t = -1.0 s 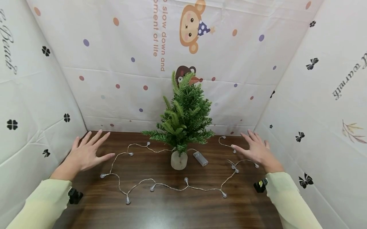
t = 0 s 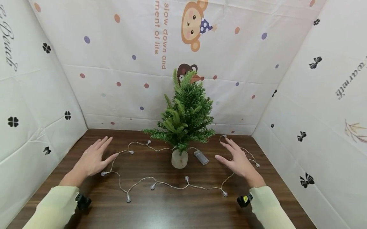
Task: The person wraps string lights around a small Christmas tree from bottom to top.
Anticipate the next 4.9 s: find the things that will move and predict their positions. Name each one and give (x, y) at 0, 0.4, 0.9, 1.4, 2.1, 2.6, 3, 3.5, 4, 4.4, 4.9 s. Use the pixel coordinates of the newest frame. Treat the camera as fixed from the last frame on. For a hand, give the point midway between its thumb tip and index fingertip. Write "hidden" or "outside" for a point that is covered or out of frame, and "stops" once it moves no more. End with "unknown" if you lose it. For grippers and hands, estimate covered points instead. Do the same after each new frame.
white string lights with battery box: (154, 184) (154, 184) (154, 184) (154, 184) (154, 184) (152, 180) (157, 176) (169, 175) (171, 173) (186, 167) (193, 164)
left hand: (113, 147) (115, 149) (116, 155) (115, 161) (115, 175) (115, 178) (116, 174) (129, 172) (133, 168) (133, 161) (137, 154)
right hand: (221, 150) (210, 156) (194, 164) (175, 172) (154, 179) (151, 181) (161, 178) (185, 179) (201, 174) (220, 171) (235, 169)

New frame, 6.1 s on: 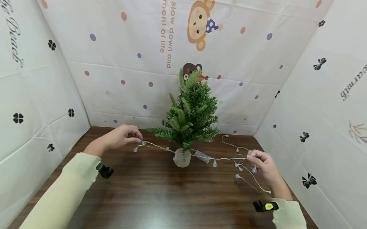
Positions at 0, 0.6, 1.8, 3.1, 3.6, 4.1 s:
white string lights with battery box: (201, 156) (201, 153) (204, 154) (207, 145) (208, 138) (207, 132)
left hand: (141, 142) (139, 137) (138, 130) (152, 113) (155, 116) (156, 121)
right hand: (253, 162) (266, 164) (276, 157) (289, 141) (303, 130) (318, 112)

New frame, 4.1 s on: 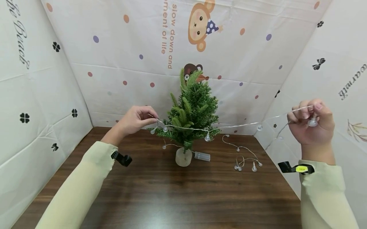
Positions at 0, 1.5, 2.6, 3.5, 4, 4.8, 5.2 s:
white string lights with battery box: (208, 131) (219, 126) (220, 129) (239, 123) (241, 126) (236, 123) (242, 120)
left hand: (158, 121) (179, 136) (180, 139) (249, 100) (252, 101) (249, 104) (244, 116)
right hand: (316, 111) (306, 79) (285, 87) (254, 97) (256, 100) unknown

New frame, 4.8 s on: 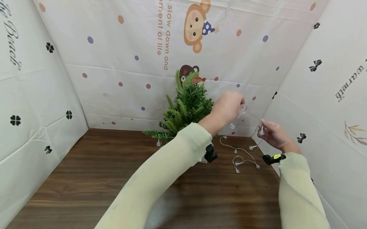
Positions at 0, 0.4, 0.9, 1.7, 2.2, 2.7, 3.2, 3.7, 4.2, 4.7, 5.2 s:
white string lights with battery box: (232, 125) (239, 122) (214, 122) (203, 133) stops
left hand: (245, 106) (241, 118) (228, 97) (171, 79) (186, 75) (191, 73) (185, 70) (178, 71) (171, 73) (166, 77) (169, 79)

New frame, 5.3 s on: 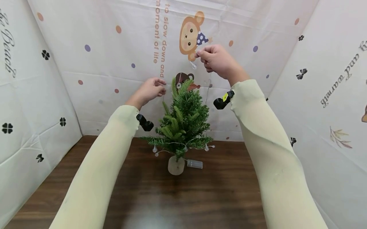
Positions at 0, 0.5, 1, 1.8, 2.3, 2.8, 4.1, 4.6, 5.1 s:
white string lights with battery box: (199, 138) (198, 138) (198, 138) (190, 99) (189, 97) (188, 97) (182, 135) (194, 126) (195, 125)
left hand: (166, 83) (178, 65) (164, 74) (148, 97) (150, 105) (145, 104) (155, 135) (163, 131) (165, 126)
right hand: (197, 54) (195, 53) (215, 78) (227, 101) (230, 93) (227, 96) (238, 130) (251, 118) (250, 110)

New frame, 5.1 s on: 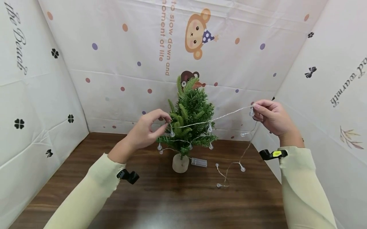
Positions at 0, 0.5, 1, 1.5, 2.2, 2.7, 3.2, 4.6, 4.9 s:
white string lights with battery box: (201, 123) (216, 114) (192, 124) (178, 127) (173, 127) (173, 127) (174, 125) (192, 125) (193, 125)
left hand: (170, 123) (224, 110) (237, 108) (236, 104) (234, 102) (234, 102) (231, 108) (178, 72) (183, 72)
right hand: (256, 108) (249, 105) (250, 105) (245, 125) (245, 128) (243, 136) (259, 117) (212, 73) (203, 70)

